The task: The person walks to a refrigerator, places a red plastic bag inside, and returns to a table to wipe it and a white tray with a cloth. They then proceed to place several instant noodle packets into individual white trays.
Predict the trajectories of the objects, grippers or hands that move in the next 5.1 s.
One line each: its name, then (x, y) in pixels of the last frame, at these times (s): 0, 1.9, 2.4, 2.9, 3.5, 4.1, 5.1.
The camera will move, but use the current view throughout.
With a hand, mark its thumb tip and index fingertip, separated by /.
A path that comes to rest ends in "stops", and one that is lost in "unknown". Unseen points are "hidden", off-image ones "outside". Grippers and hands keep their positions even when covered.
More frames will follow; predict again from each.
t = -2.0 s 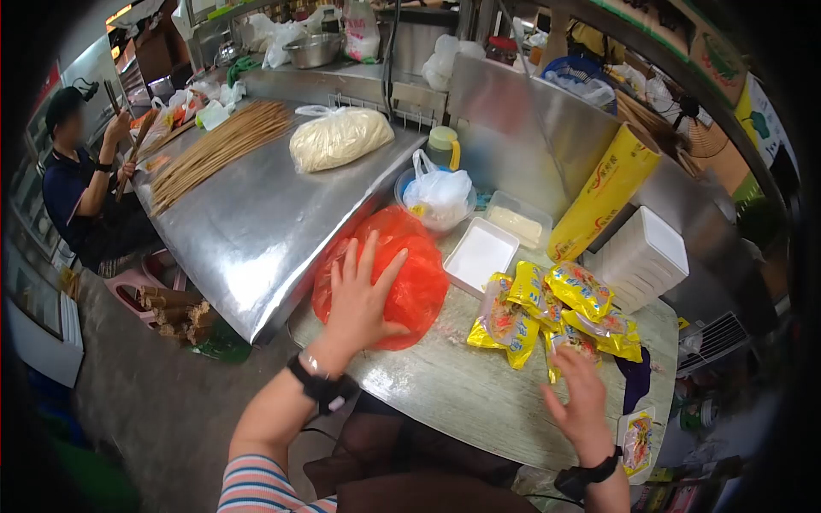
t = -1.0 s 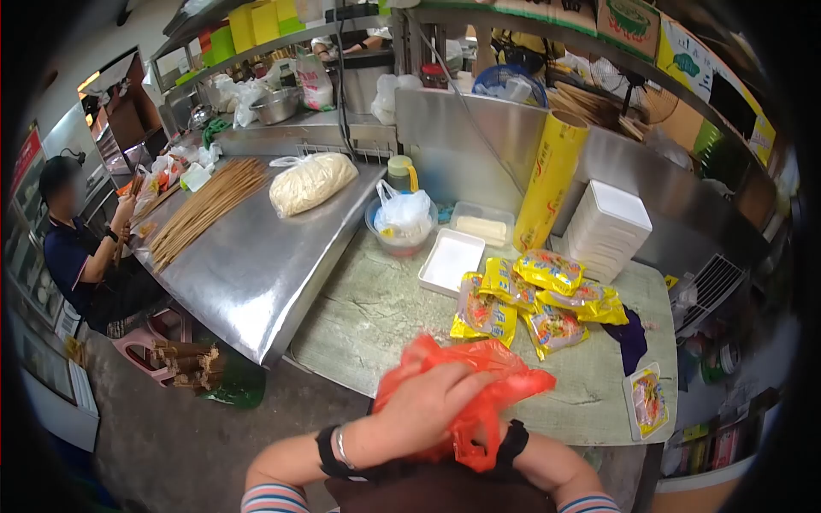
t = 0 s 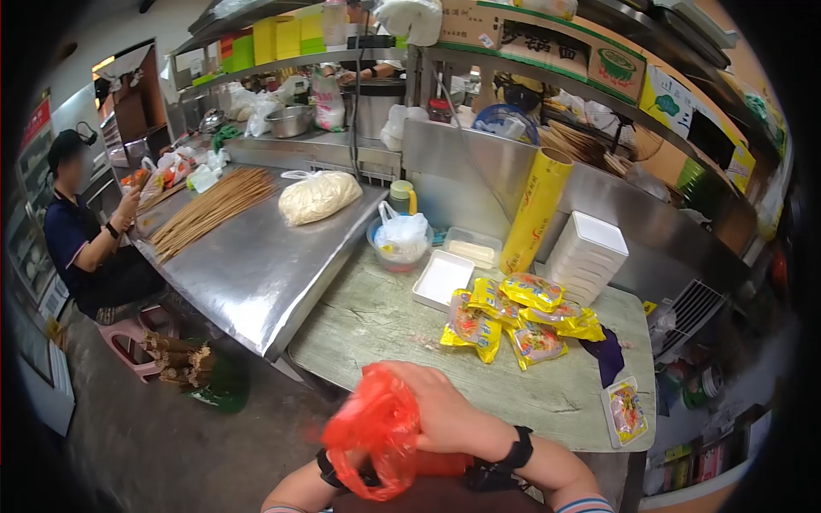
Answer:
right hand: (386, 432)/(379, 378) (145, 355)/(159, 353) unknown

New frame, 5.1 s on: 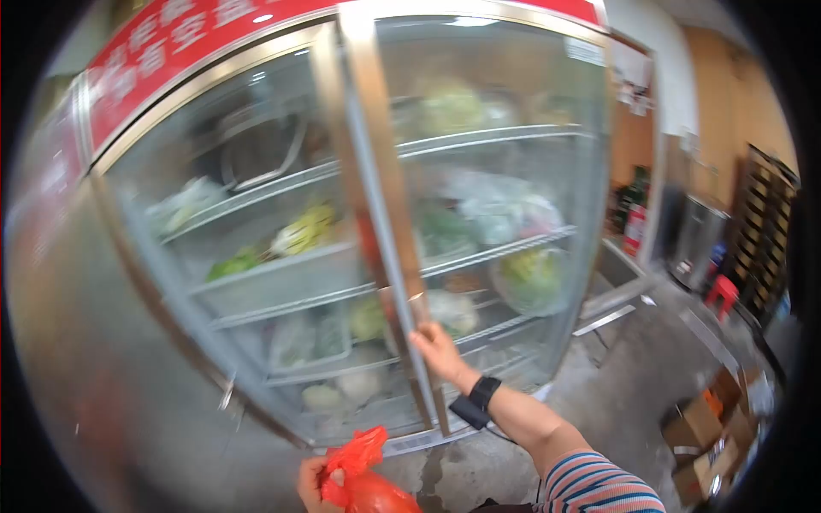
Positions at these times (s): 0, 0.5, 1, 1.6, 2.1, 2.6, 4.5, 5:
red plastic bag: (369, 482) (454, 375) (530, 341) (589, 343) (571, 357) (573, 359) hidden (543, 93)
glass refrigerator door: (494, 218) (692, 264) (700, 228) stops
left hand: (337, 468)/(333, 460) (460, 303)/(453, 293) (557, 271)/(554, 265) (591, 302)/(595, 289) (569, 313)/(573, 305) (578, 311)/(583, 300) unknown
right hand: (413, 337)/(417, 333) (686, 424)/(671, 416) (663, 415)/(662, 412) (592, 313)/(598, 304) (577, 311)/(581, 306) (586, 320)/(590, 312) unknown

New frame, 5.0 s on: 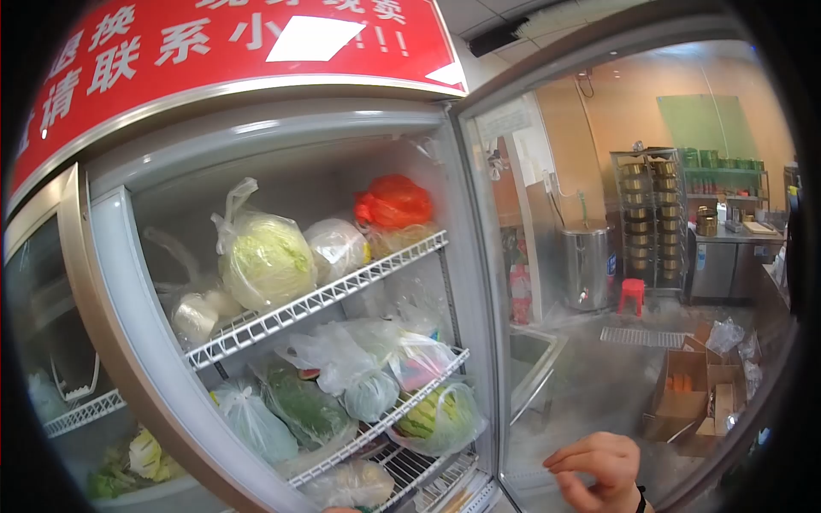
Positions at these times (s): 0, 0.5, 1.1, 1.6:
glass refrigerator door: (629, 282) (629, 282) (623, 289) (355, 353)

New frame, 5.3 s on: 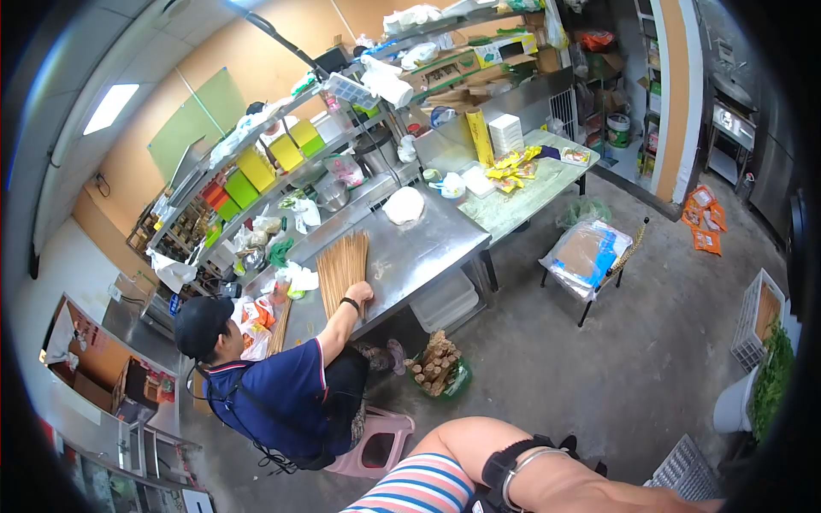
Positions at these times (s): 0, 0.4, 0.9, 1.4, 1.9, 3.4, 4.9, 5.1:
right hand: (616, 508)/outside (656, 390)/(654, 394) (601, 334)/(599, 329) (595, 249)/(594, 259) (562, 240)/(559, 244) (558, 193)/(565, 193) (554, 188)/(556, 191) (554, 187)/(556, 190)

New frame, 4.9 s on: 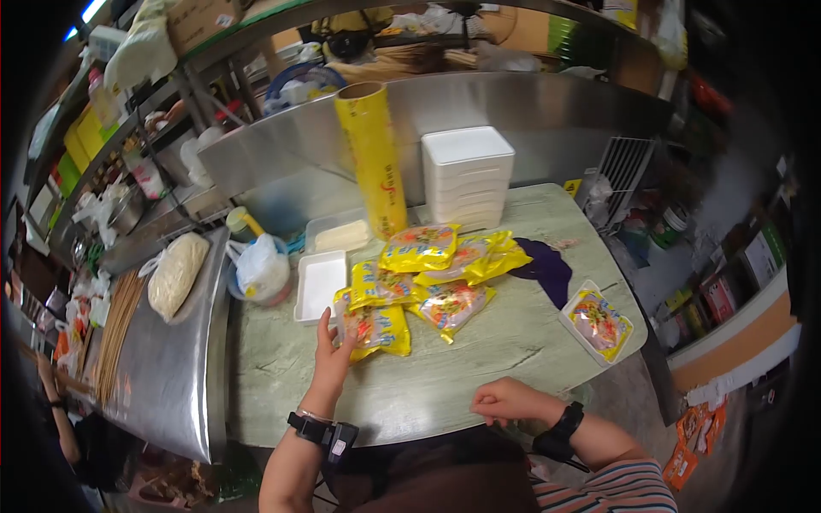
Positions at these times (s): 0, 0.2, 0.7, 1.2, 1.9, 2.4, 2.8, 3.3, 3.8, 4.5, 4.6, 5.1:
empty white tray: (321, 285) (321, 285) (321, 285) (321, 285) (321, 285) (321, 289) (318, 320) (278, 448) (261, 477) (274, 475) (272, 473) (277, 460)
dark purple cloth: (544, 267) (544, 267) (544, 267) (544, 267) (551, 258) (472, 369) (404, 422) (323, 339) (298, 420) (238, 393) (238, 396) (238, 407)
yellow instant noodle packet: (372, 327) (387, 320) (398, 308) stops
white tray holding a noodle packet: (598, 322) (598, 322) (598, 322) (601, 299) stops
left hand: (358, 337)/(331, 316) (385, 322)/(359, 298) (388, 322)/(360, 296) (358, 390)/(342, 357) (302, 409)/(294, 395) (307, 344)/(301, 327) (305, 364)/(300, 358) (285, 497)/(275, 493) outside outside outside (278, 511)/(266, 505)
right hand: (473, 409)/(476, 412) (473, 410)/(476, 413) (573, 352)/(595, 308) (591, 331)/(616, 287) (551, 232)/(560, 226) (490, 379)/(472, 341) (429, 438)/(391, 421) (333, 351)/(325, 320) (269, 452)/(251, 434) (255, 401)/(241, 392) (251, 456)/(245, 450) (261, 419)/(242, 406)

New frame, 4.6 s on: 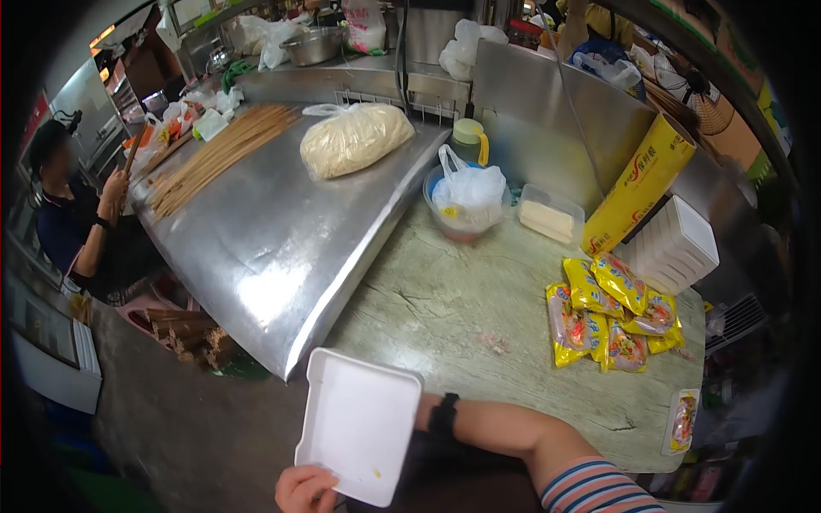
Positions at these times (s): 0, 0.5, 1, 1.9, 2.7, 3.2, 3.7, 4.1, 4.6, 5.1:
empty white tray: (359, 426) (375, 414) (449, 334) (455, 339) (453, 338) (458, 337) (467, 330) (469, 330) (470, 338) (525, 415)
dark purple cloth: (360, 313) (353, 325) (559, 434) (614, 393) stops
left hand: (332, 485)/(329, 480) (348, 476)/(347, 471) (424, 393)/(426, 386) (442, 308)/(433, 308) (445, 294)/(443, 288) (436, 293)/(436, 289) (431, 290)/(429, 288) (412, 286)/(408, 286) (447, 301)/(439, 297) (513, 386)/(521, 376)
right hand: (345, 394)/(336, 381) (377, 354)/(361, 328) (573, 454)/(573, 436) (622, 416)/(631, 395) stops

